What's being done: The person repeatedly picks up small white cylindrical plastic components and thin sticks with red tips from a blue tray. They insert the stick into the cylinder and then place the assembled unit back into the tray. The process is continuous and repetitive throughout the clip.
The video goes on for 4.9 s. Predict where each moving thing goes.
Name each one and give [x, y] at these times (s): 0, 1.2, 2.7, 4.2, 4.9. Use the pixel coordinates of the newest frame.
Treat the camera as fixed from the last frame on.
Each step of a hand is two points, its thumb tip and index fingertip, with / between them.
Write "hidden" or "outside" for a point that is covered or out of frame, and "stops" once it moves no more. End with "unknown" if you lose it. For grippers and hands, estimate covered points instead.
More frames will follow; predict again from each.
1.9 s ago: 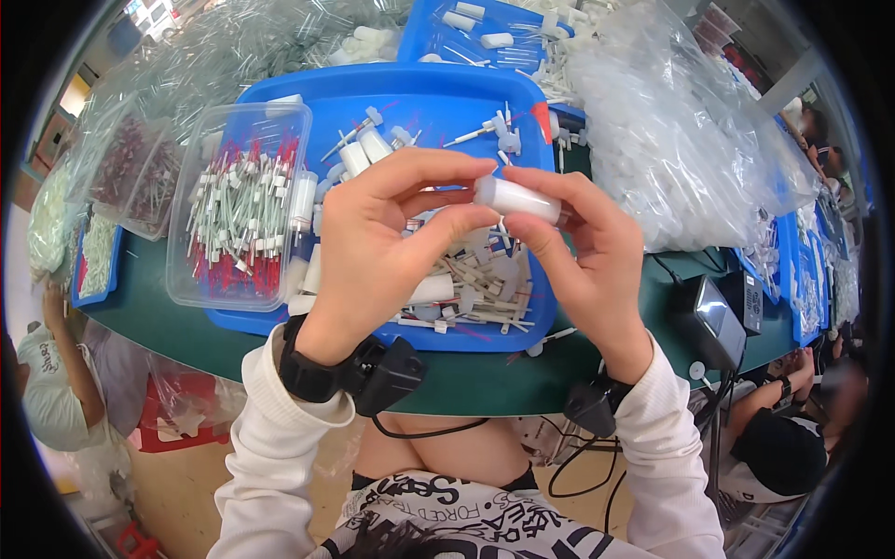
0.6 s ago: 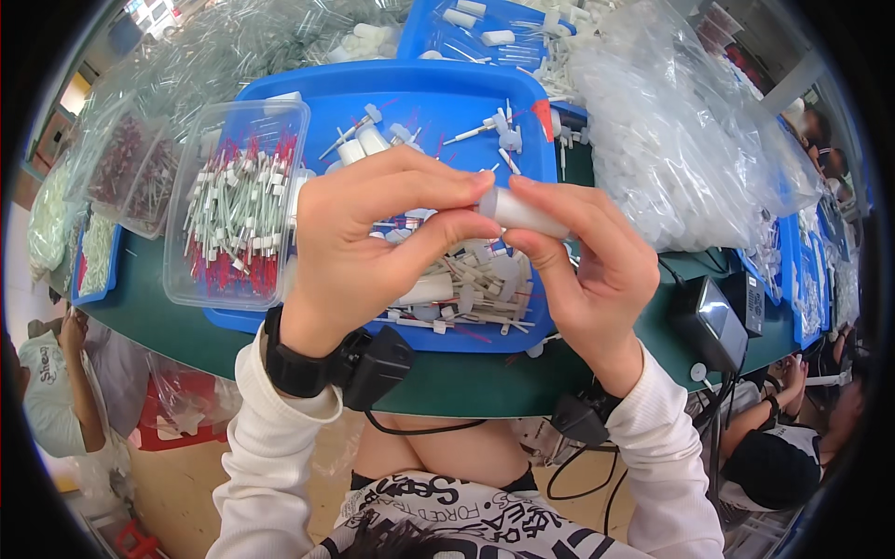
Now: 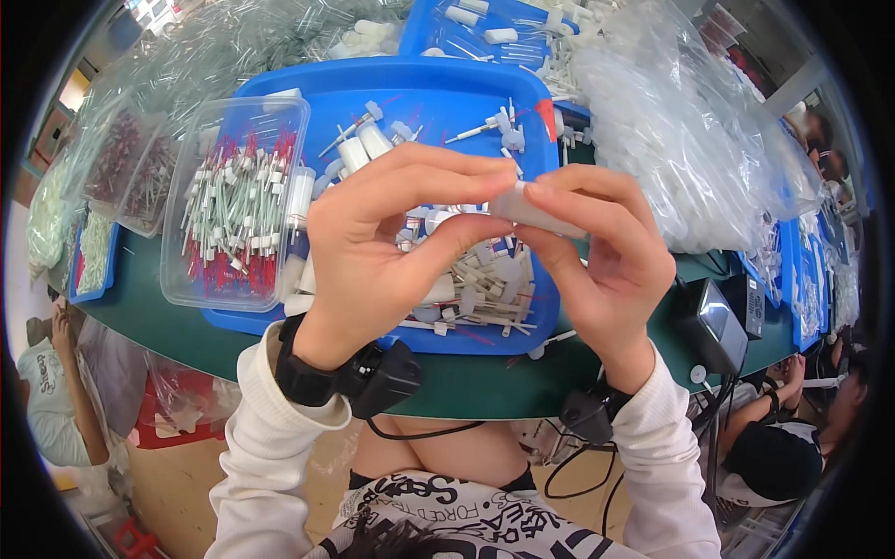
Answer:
white cylinder assembly with translucent sleeve and red wire: [537, 211] [568, 237] [601, 252] [532, 278] [524, 275]
left hand: [488, 228]/[497, 187] [471, 172]/[450, 93] [501, 216]/[508, 172] [527, 293]/[561, 243] [522, 295]/[556, 223]
right hand: [526, 230]/[543, 181] [608, 187]/[555, 262] [617, 182]/[600, 239] [535, 221]/[530, 318] [542, 210]/[497, 286]

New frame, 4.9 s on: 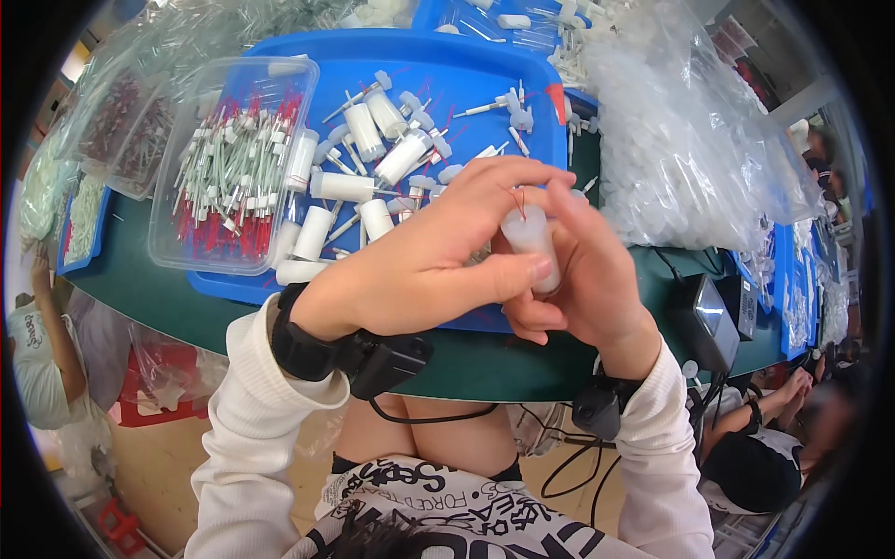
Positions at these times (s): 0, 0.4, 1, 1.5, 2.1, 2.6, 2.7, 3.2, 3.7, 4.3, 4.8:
white cylinder assembly with translucent sleeve and red wire: [531, 247] [551, 232] [530, 149] [542, 127] hidden hidden hidden [479, 122] stops
white cylinder assembly with translucent sleeve: [466, 202] [466, 202] [466, 202] [466, 202] [466, 202] [466, 202] [473, 177] [435, 252] [503, 164] [506, 172] [506, 172]
white plastic cylinder: [428, 261] [428, 261] [428, 261] [428, 261] [428, 261] [428, 261] [428, 261] [389, 217] [336, 156] [412, 56] [483, 125]
thin stick with translucent cap: hidden hidden hidden hidden hidden hidden hidden hidden hidden [518, 134] [558, 138]
left hand: [526, 270]/[562, 201] [516, 234]/[544, 189] [478, 139]/[468, 130] [448, 90]/[462, 73] [412, 130]/[411, 111] [405, 158]/[406, 154] [379, 149]/[381, 143] [361, 227]/[384, 202] [327, 180]/[338, 130] [422, 93]/[388, 27] [457, 145]/[468, 102]
right hand: [551, 185]/[500, 260] [579, 164]/[530, 254] [574, 196]/[565, 164] [580, 167]/[576, 152] [516, 165]/[511, 157] [480, 216]/[471, 193] [491, 187]/[484, 163] [444, 261]/[441, 230] [495, 184]/[489, 153] [555, 122]/[550, 101] [544, 141]/[539, 125]

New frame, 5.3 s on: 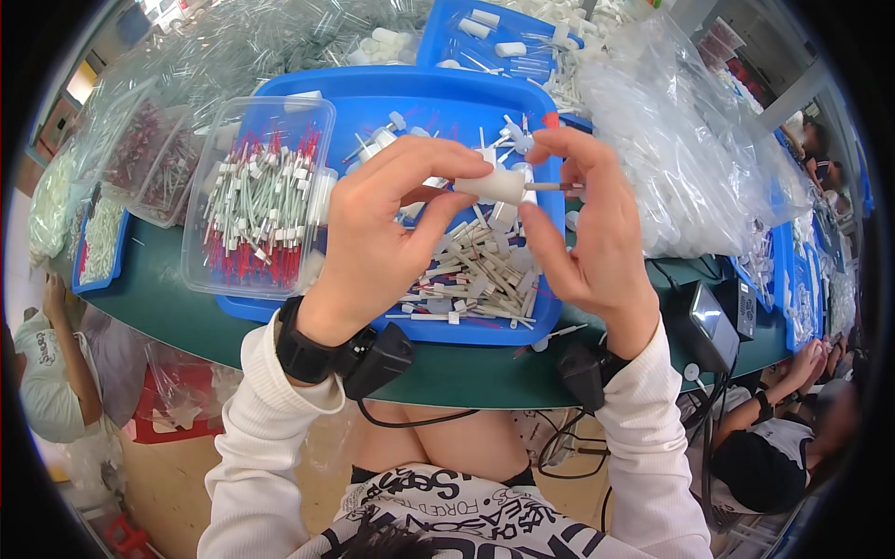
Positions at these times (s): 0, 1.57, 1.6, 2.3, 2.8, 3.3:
white plastic cylinder: [489, 184] [483, 192] [482, 193] [475, 203] [435, 159] [446, 177]
thin stick with translucent cap: [543, 186] [532, 186] [531, 188] [511, 204] [443, 187] [472, 161]
clear plastic sleeve: hidden hidden hidden hidden [540, 57] [553, 89]
left hand: [465, 194]/[483, 163] [472, 213]/[470, 175] [473, 215]/[470, 177] [475, 227]/[479, 182] [430, 151]/[448, 121] [465, 184]/[462, 163]
right hand: [538, 202]/[547, 153] [534, 205]/[541, 172] [533, 211]/[541, 175] [512, 234]/[525, 186] [542, 65]/[534, 54] [562, 104]/[551, 81]

